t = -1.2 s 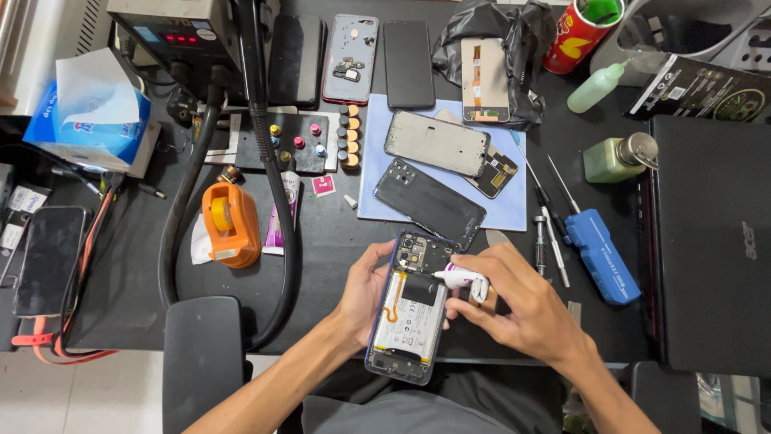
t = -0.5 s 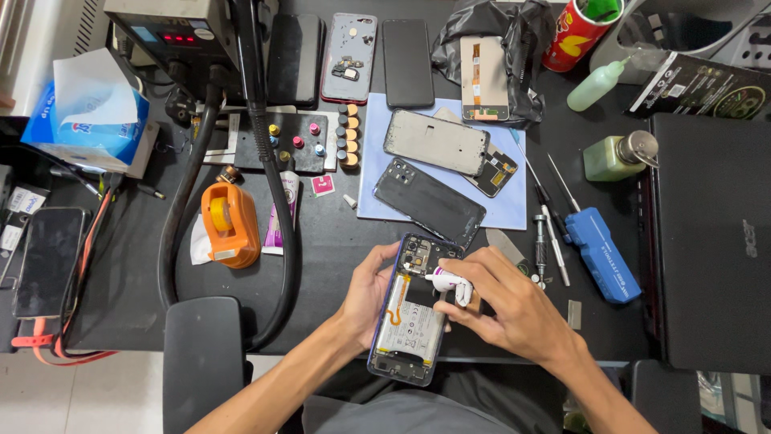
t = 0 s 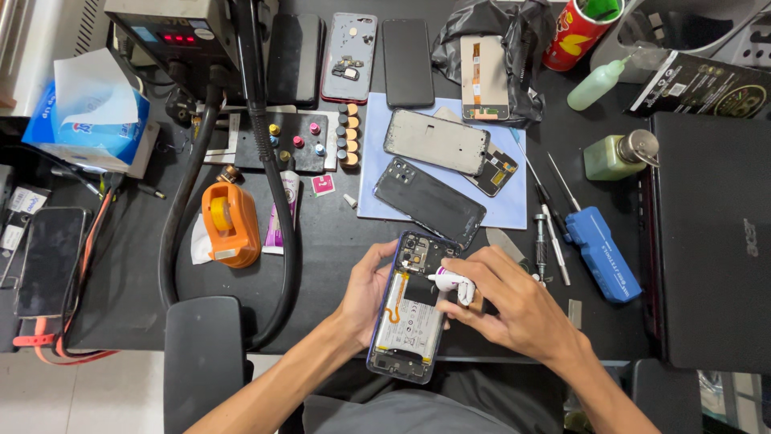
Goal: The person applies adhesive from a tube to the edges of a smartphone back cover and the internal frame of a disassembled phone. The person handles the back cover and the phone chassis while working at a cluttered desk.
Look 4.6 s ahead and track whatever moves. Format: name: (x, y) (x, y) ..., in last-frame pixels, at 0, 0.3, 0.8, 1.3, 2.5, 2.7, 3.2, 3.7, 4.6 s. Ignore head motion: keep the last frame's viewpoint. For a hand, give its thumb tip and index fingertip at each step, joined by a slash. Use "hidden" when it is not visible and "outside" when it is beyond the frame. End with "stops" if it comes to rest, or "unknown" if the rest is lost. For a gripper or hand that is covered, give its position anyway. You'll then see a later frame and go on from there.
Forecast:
open smartphone chassis with exposed battery: (411, 309) (412, 308) (411, 306) (411, 306) (405, 296) (405, 296) (404, 291) (403, 286) (401, 281)
rolled-up white and purple adhesive tube: (453, 283) (456, 282) (457, 281) (457, 281) (466, 275) (467, 275) (464, 274) (462, 274) (458, 277)
left hand: (393, 243)/(443, 265) (394, 242)/(445, 265) (393, 241)/(443, 262) (391, 240)/(440, 261) (380, 231)/(440, 254) (381, 231)/(438, 253) (378, 228)/(433, 248) (378, 225)/(433, 244) (376, 223)/(431, 240)
right hand: (446, 311)/(446, 265) (448, 310)/(448, 262) (450, 309)/(451, 264) (448, 310)/(450, 263) (458, 302)/(459, 256) (459, 301)/(459, 255) (454, 298)/(458, 253) (453, 299)/(457, 254) (448, 303)/(452, 258)

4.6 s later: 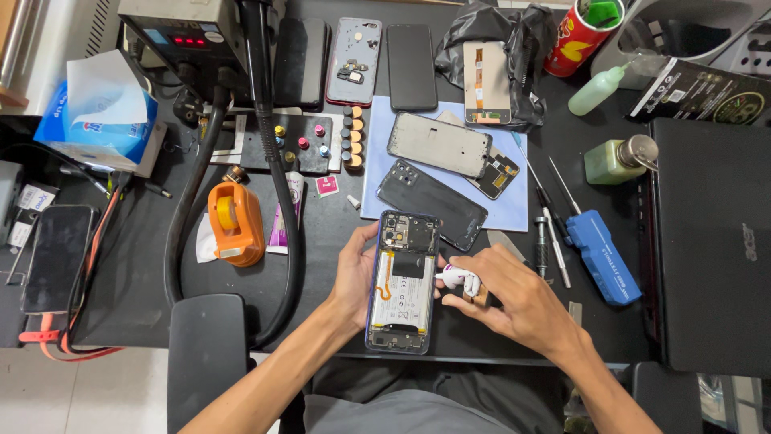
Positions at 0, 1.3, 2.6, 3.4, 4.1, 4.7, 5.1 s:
open smartphone chassis with exposed battery: (404, 282) (401, 276) (396, 269) (393, 264) (391, 261) stops
rolled-up white and purple adhesive tube: (460, 278) (456, 284) (449, 289) (447, 293) stops
left hand: (379, 224)/(433, 241) (372, 219)/(428, 231) (365, 216)/(421, 218) (361, 210)/(418, 209) (357, 209)/(413, 217) (355, 207)/(413, 213) (355, 205)/(411, 203)
right hand: (450, 304)/(454, 260) (448, 310)/(449, 267) (442, 319)/(442, 272) (440, 319)/(441, 274) (440, 321)/(440, 275) stops

